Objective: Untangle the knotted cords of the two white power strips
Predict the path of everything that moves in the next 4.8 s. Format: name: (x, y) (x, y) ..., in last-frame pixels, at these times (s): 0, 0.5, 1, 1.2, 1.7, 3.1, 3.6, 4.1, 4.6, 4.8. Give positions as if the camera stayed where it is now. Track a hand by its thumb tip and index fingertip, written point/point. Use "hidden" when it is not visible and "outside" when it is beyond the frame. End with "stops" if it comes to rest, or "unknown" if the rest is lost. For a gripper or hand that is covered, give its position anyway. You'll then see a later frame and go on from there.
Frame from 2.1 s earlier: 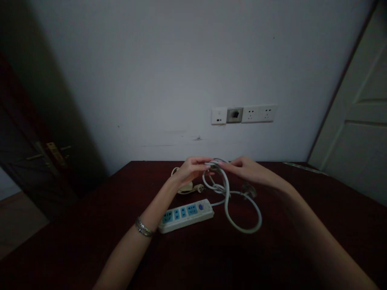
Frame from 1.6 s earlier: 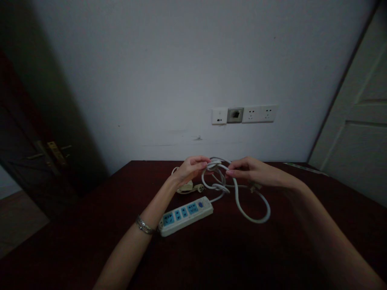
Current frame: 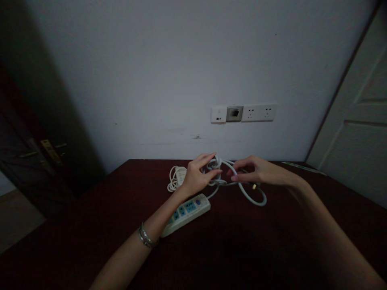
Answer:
white power strip with blue sockets and its cord: (186, 213) (185, 211) (185, 211) (186, 212) (186, 213) (185, 212) (184, 212) (170, 212) (166, 211) (167, 211)
left hand: (223, 172)/(220, 154) (220, 173)/(218, 156) (220, 176)/(219, 159) (218, 171)/(215, 155) (218, 173)/(218, 157) (219, 174)/(220, 176) (212, 166)/(213, 172) (211, 165)/(213, 172) (207, 168)/(207, 174) (207, 172)/(208, 175)
right hand: (232, 179)/(230, 182) (238, 164)/(241, 171) (239, 160)/(235, 166) (233, 162)/(229, 169) (229, 167)/(229, 176) (232, 152)/(233, 164) (233, 152)/(237, 165) (230, 155)/(232, 167) (228, 159)/(228, 169) (226, 160)/(226, 169)

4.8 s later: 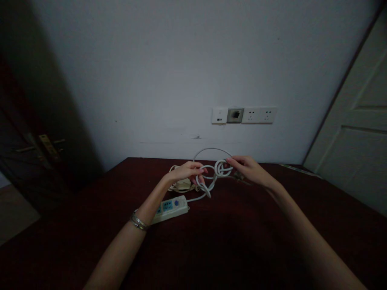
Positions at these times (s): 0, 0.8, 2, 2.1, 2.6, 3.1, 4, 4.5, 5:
white power strip with blue sockets and its cord: (164, 209) (168, 209) (172, 210) (171, 210) (170, 212) (174, 210) (173, 211) (169, 213) (168, 213)
left hand: (206, 172)/(207, 175) (213, 164)/(211, 169) (199, 150)/(200, 155) (195, 148)/(196, 150) (199, 152)/(208, 176) (214, 185)/(223, 183) (216, 171)/(220, 182) (205, 166)/(203, 173) (201, 162)/(200, 168)
right hand: (226, 160)/(225, 169) (221, 160)/(223, 170) (217, 166)/(217, 173) (217, 166)/(216, 173) (218, 167)/(221, 174) (217, 167)/(221, 172) (220, 165)/(220, 170) (255, 155)/(249, 150) (233, 163)/(237, 170)

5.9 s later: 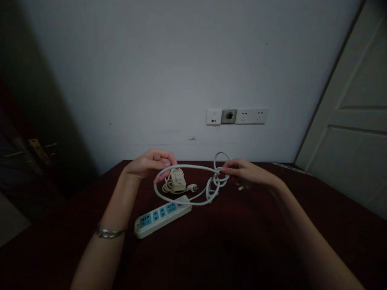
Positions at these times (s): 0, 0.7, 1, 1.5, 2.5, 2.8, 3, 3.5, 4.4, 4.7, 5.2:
left hand: (173, 167)/(176, 169) (208, 174)/(210, 175) (210, 175)/(213, 175) (208, 169)/(205, 169) (205, 161)/(206, 159) (192, 163)/(201, 160) (195, 162)/(201, 161) (206, 165)/(206, 165) (204, 163)/(204, 157) (201, 168)/(202, 169) (206, 164)/(207, 168)
right hand: (220, 170)/(221, 177) (215, 169)/(216, 176) (215, 166)/(214, 174) (214, 172)/(209, 169) (210, 166)/(209, 167) (204, 174)/(205, 176) (206, 172)/(205, 174) (209, 164)/(208, 167) (206, 166)/(206, 164) (211, 162)/(211, 165) (209, 165)/(209, 167)

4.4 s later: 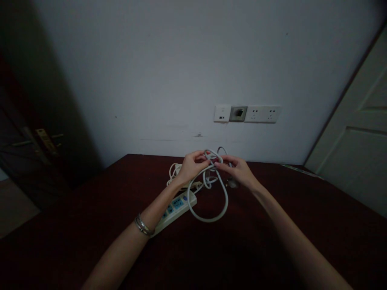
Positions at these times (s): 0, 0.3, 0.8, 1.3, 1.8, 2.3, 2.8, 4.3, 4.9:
left hand: (212, 161)/(213, 155) (208, 166)/(210, 167) (214, 163)/(214, 166) (212, 161)/(211, 162) (194, 152)/(197, 151) (207, 159)/(210, 155) (194, 154)/(200, 149) (201, 160)/(205, 160) (198, 154)/(198, 153)
right hand: (215, 164)/(214, 162) (220, 161)/(219, 163) (219, 163)/(218, 165) (220, 166)/(219, 168) (218, 169)/(220, 173) (223, 164)/(223, 167) (219, 168)/(219, 173) (219, 166)/(219, 170) (219, 165)/(220, 170)

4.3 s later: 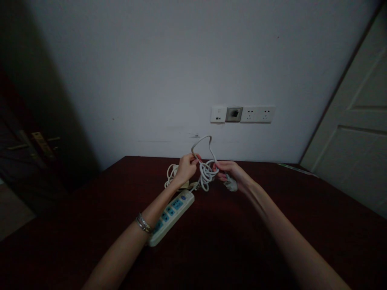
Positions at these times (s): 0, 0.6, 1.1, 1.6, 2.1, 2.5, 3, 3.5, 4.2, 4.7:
left hand: (198, 161)/(201, 160) (195, 154)/(195, 153) (209, 166)/(209, 165) (200, 159)/(201, 157) (189, 155)/(190, 154) (185, 159)/(187, 163) (204, 166)/(203, 168) (207, 166)/(207, 166) (204, 162)/(205, 168) (204, 163)/(207, 164)
right hand: (215, 166)/(215, 170) (215, 165)/(216, 169) (211, 173)/(213, 169) (211, 169)/(213, 170) (209, 173)/(210, 172) (211, 167)/(211, 172) (214, 166)/(213, 169) (210, 168)/(211, 172) (243, 156)/(238, 149) (279, 141)/(278, 134)

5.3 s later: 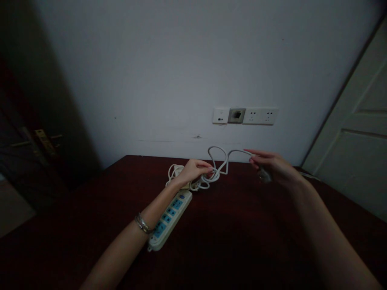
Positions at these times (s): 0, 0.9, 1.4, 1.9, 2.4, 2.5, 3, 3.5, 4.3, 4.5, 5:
left hand: (213, 171)/(214, 171) (213, 165)/(211, 165) (207, 161)/(206, 162) (210, 164)/(210, 164) (212, 167)/(212, 168) (213, 169)/(213, 168) (204, 170)/(211, 170) (210, 174)/(214, 173) (206, 176)/(210, 177) (207, 180)/(210, 182) (206, 179)/(217, 173)
right hand: (251, 159)/(244, 152) (234, 164)/(232, 154) (279, 143)/(282, 147) (237, 169)/(231, 168) (211, 182)/(207, 173) (210, 178)/(208, 172) (217, 173)/(215, 173) (221, 168)/(218, 169) (292, 139)/(288, 141) (288, 138)/(281, 139) (271, 147)/(265, 149)

